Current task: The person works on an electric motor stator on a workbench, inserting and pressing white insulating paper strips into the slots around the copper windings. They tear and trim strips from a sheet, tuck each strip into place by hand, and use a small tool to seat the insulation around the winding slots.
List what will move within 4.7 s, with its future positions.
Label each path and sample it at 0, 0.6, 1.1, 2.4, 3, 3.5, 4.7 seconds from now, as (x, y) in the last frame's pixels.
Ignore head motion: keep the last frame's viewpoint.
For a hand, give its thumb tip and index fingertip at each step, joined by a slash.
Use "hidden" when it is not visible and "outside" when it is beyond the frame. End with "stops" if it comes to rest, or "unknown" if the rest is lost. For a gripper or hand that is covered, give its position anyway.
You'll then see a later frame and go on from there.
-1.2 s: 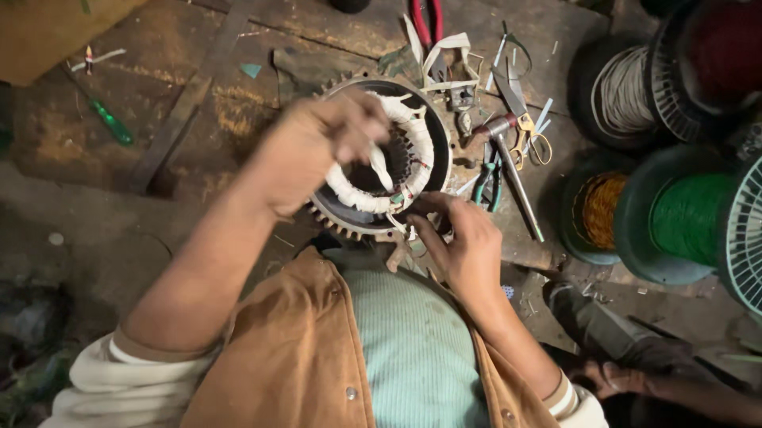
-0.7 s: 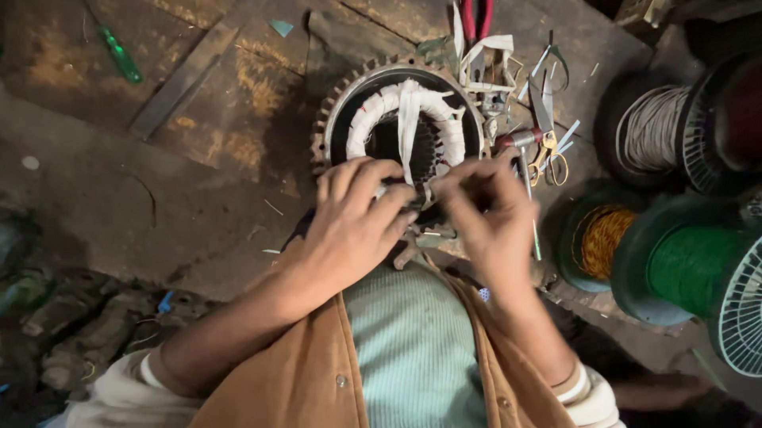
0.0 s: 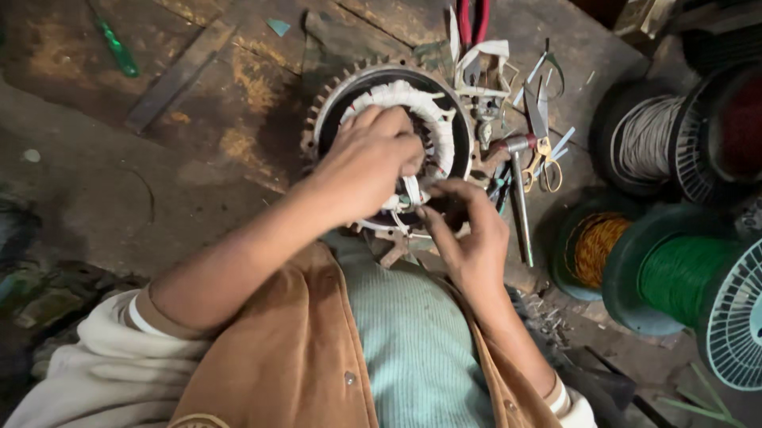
white insulating tape strip: (412, 188) (416, 198) (418, 198) (419, 204) (413, 205) (406, 188) (412, 142)
left hand: (406, 164)/(413, 164) (399, 223)/(413, 199) (393, 211)/(412, 191) (399, 208)/(416, 189) (408, 226)/(406, 207) (402, 218)/(407, 206) (411, 203)/(411, 196)
right hand: (422, 210)/(440, 185) (427, 230)/(436, 207) (434, 204)/(429, 193) (432, 205)/(441, 198) (424, 220)/(435, 209) (416, 165)/(425, 147) (418, 95)/(425, 103)

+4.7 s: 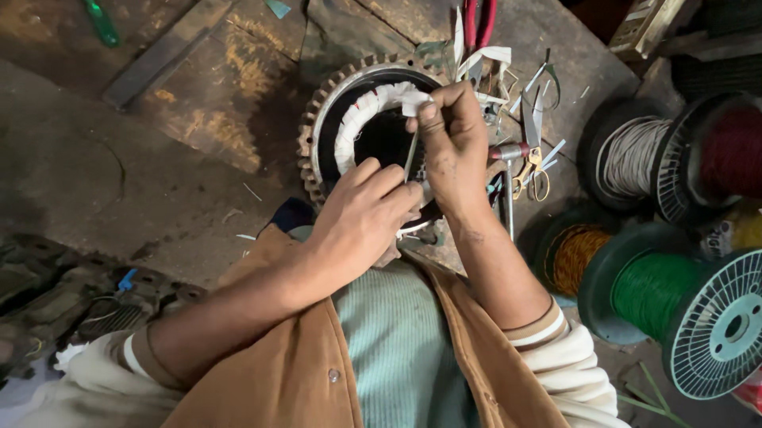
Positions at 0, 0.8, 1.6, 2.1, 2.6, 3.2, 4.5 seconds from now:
white insulating tape strip: (412, 149) (391, 206) (410, 244) (403, 243) (404, 259) (400, 235) (400, 206)
left hand: (407, 211)/(408, 204) (394, 182)/(396, 197) (418, 176)/(390, 152) (424, 177)/(396, 147) (399, 249)/(392, 242) (401, 255)/(395, 252) (377, 227)/(384, 228)
right hand: (422, 102)/(428, 110) (418, 249)/(424, 241) (420, 309)/(428, 306) (369, 305)/(376, 295) (388, 348)/(395, 334) (411, 272)/(407, 256) (412, 242)/(419, 214)

